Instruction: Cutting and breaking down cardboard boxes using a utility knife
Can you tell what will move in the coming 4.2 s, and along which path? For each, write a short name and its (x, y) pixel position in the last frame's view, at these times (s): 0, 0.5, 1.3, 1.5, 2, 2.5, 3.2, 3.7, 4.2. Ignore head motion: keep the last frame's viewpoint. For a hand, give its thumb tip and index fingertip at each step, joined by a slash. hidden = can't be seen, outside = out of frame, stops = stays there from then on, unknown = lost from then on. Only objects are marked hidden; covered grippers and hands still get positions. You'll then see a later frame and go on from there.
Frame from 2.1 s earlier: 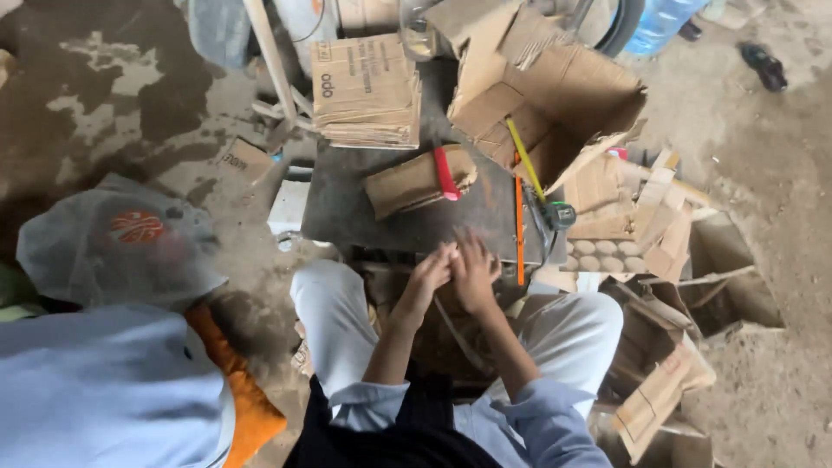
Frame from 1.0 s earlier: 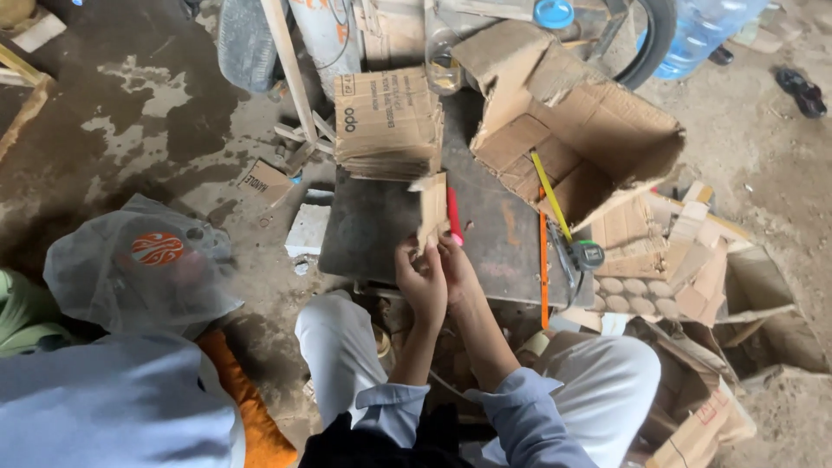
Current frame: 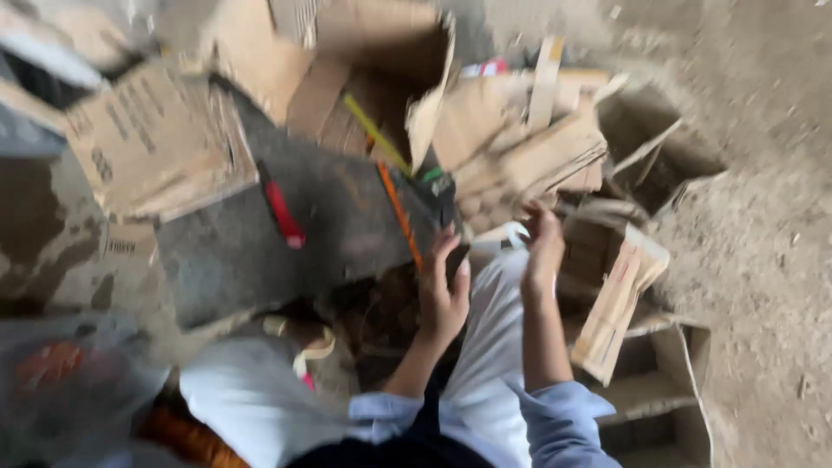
large torn cardboard box: (351, 72) (351, 72) (351, 72) (351, 72) (348, 53) (330, 61) (235, 140) (213, 178) (242, 202)
left hand: (463, 262)/(459, 238) (357, 312)/(406, 281) (299, 354)/(301, 340) (298, 306)/(303, 295) (271, 291)/(278, 284) (291, 296)/(301, 287) (230, 284)/(153, 307) (107, 247)/(112, 269) (135, 287)/(103, 266)
right hand: (547, 211)/(535, 202) (391, 365)/(376, 314) (413, 320)/(406, 305) (417, 243)/(437, 217) (443, 107)/(451, 104) (466, 88)/(474, 71) (393, 119)/(399, 108) (391, 156)/(397, 143) (431, 155)/(434, 151)

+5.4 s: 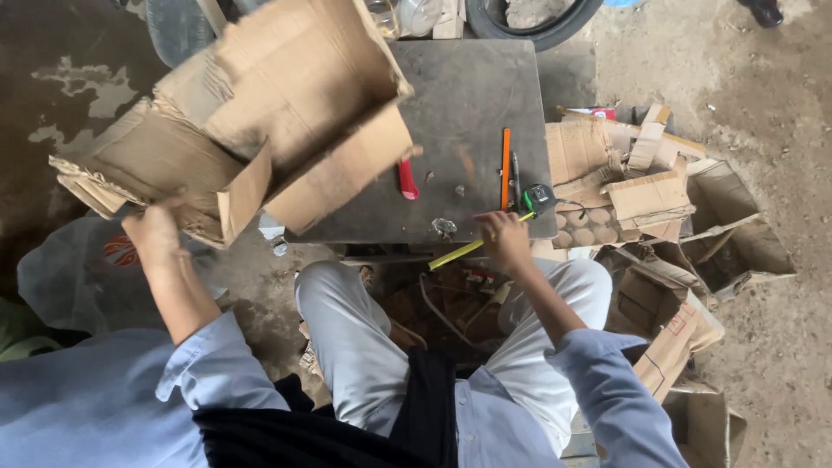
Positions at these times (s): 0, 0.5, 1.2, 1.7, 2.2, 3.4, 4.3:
red utility knife: (407, 178) (405, 157) (430, 248) (427, 238) (417, 242) (415, 243) (450, 214)
large torn cardboard box: (254, 130) (305, 97) (371, 146) (376, 151) (346, 148) (340, 156) (351, 144)
left hand: (188, 188)/(173, 181) (258, 180)/(245, 205) (370, 219)/(363, 242) (373, 234)/(349, 244) (350, 229)/(332, 240) (354, 243)/(338, 256) (338, 244)/(320, 231)
right hand: (484, 229)/(474, 216) (406, 174)/(415, 163) (436, 268)/(437, 260) (434, 269)/(432, 257) (425, 263)/(425, 257) (421, 268)/(425, 264) (451, 240)/(450, 236)

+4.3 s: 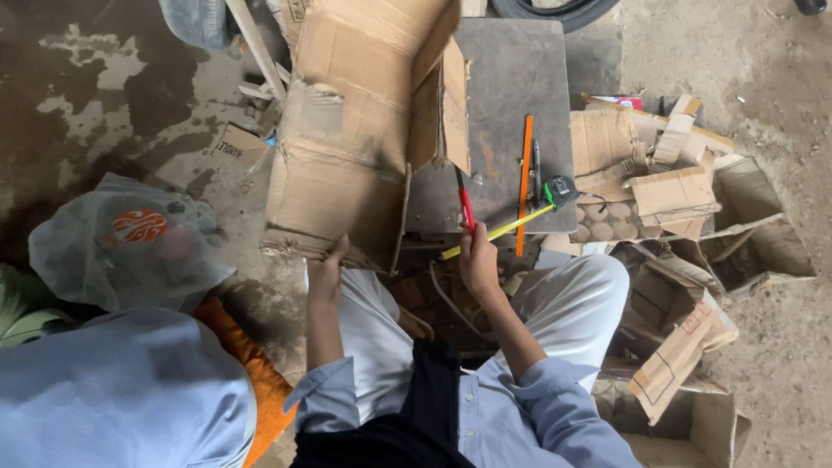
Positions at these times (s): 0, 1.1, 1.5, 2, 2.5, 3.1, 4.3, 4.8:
red utility knife: (465, 208) (527, 225) (540, 218) (516, 82) (551, 16) (458, 215) (476, 178) (478, 189)
large torn cardboard box: (364, 130) (387, 131) (379, 136) (388, 140) (447, 55) (379, 135) (388, 150) (388, 152)
left hand: (349, 236)/(330, 221) (331, 220)/(320, 210) (337, 224)/(313, 224) (346, 226)/(331, 223) (432, 186)/(430, 191) (414, 186)/(415, 158) (448, 196)/(440, 186) (443, 194)/(437, 184)
right hand: (465, 235)/(464, 230) (530, 243)/(532, 245) (543, 229)/(545, 236) (494, 98)/(504, 106) (525, 26)/(533, 32) (458, 214)/(459, 216) (463, 204)/(487, 158) (477, 219)/(480, 169)

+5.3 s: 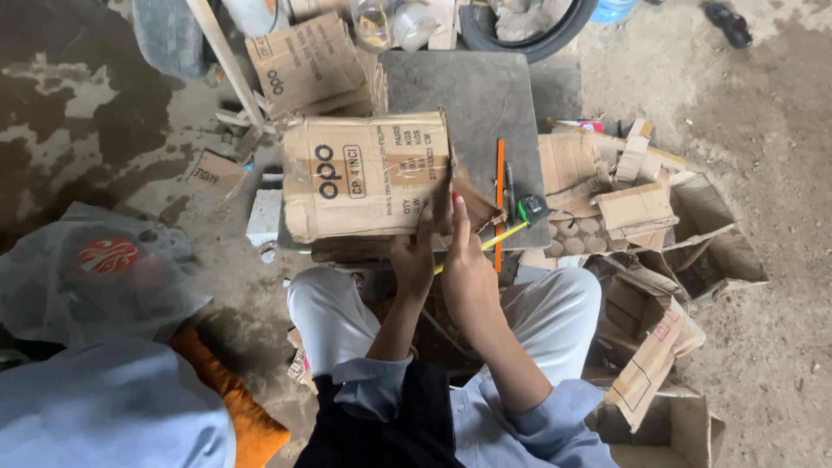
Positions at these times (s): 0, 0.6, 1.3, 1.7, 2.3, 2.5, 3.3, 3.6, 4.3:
red utility knife: (452, 205) (466, 201) (497, 178) (476, 136) (569, 31) outside outside (671, 68) (580, 222)
large torn cardboard box: (373, 182) (383, 169) (380, 155) (384, 151) (429, 119) (451, 86) (494, 62) (520, 118) (488, 185)
left hand: (429, 218)/(426, 205) (433, 201)/(424, 195) (383, 98)/(382, 131) (410, 50)/(407, 74) outside outside outside (513, 6)/(502, 4) (410, 204)/(405, 197)
right hand: (458, 255)/(462, 200) (468, 247)/(471, 198) (475, 201)/(498, 178) (450, 157)/(469, 126) (556, 51)/(572, 59) outside/(628, 3) outside/(702, 11) (637, 93)/(647, 94) (561, 225)/(565, 232)

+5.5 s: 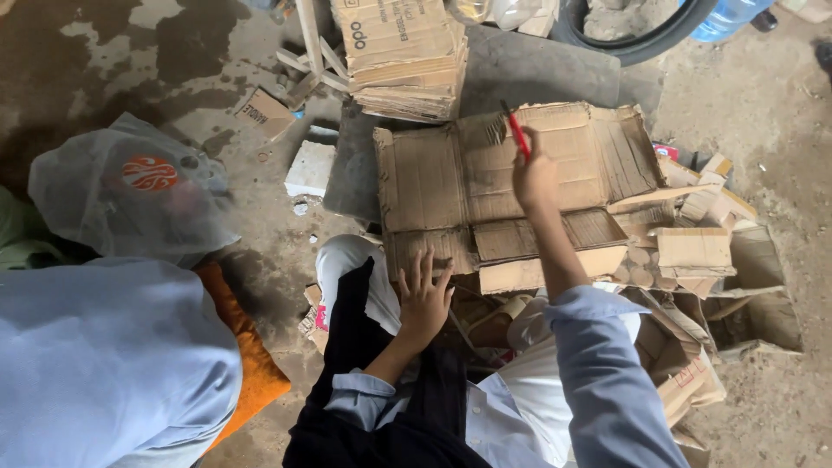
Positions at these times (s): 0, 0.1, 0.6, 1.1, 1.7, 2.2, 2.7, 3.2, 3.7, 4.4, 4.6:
red utility knife: (519, 135) (505, 151) (474, 157) (465, 157) (491, 247) (467, 160) (466, 168) (489, 244) (484, 199) (479, 187) (472, 166)
left hand: (452, 290)/(453, 264) (459, 287)/(452, 263) (444, 210)/(439, 175) stops
right hand: (516, 152)/(518, 130) (504, 166)/(506, 146) (475, 180)/(475, 159) (470, 178)/(466, 159) (496, 262)/(486, 245) (470, 187)/(465, 153) (473, 192)/(467, 169) (494, 257)/(483, 238) (479, 220)/(479, 196) (478, 204)/(485, 203) (472, 181)/(472, 160)

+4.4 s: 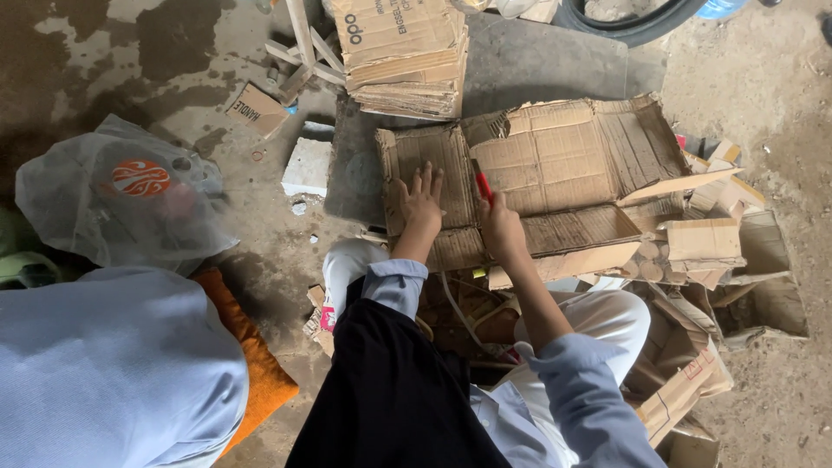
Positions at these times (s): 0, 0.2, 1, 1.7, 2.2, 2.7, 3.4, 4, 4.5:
red utility knife: (484, 185) (476, 163) (473, 193) (483, 185) (464, 157) (479, 204) (471, 167) (471, 156) (497, 225)
left hand: (444, 211)/(440, 173) (445, 211)/(440, 175) (447, 218)/(442, 179) (443, 216)/(440, 179) (446, 217)/(439, 179) (445, 210)/(441, 172) (439, 207)/(435, 170) (422, 220)/(440, 178) (426, 226)/(446, 166)
right hand: (483, 202)/(490, 201) (476, 179)/(476, 157) (477, 208)/(474, 189) (478, 202)/(474, 180) (464, 163)/(465, 151) (479, 219)/(480, 201) (470, 182)/(466, 155) (469, 164)/(470, 159) (499, 238)/(496, 229)

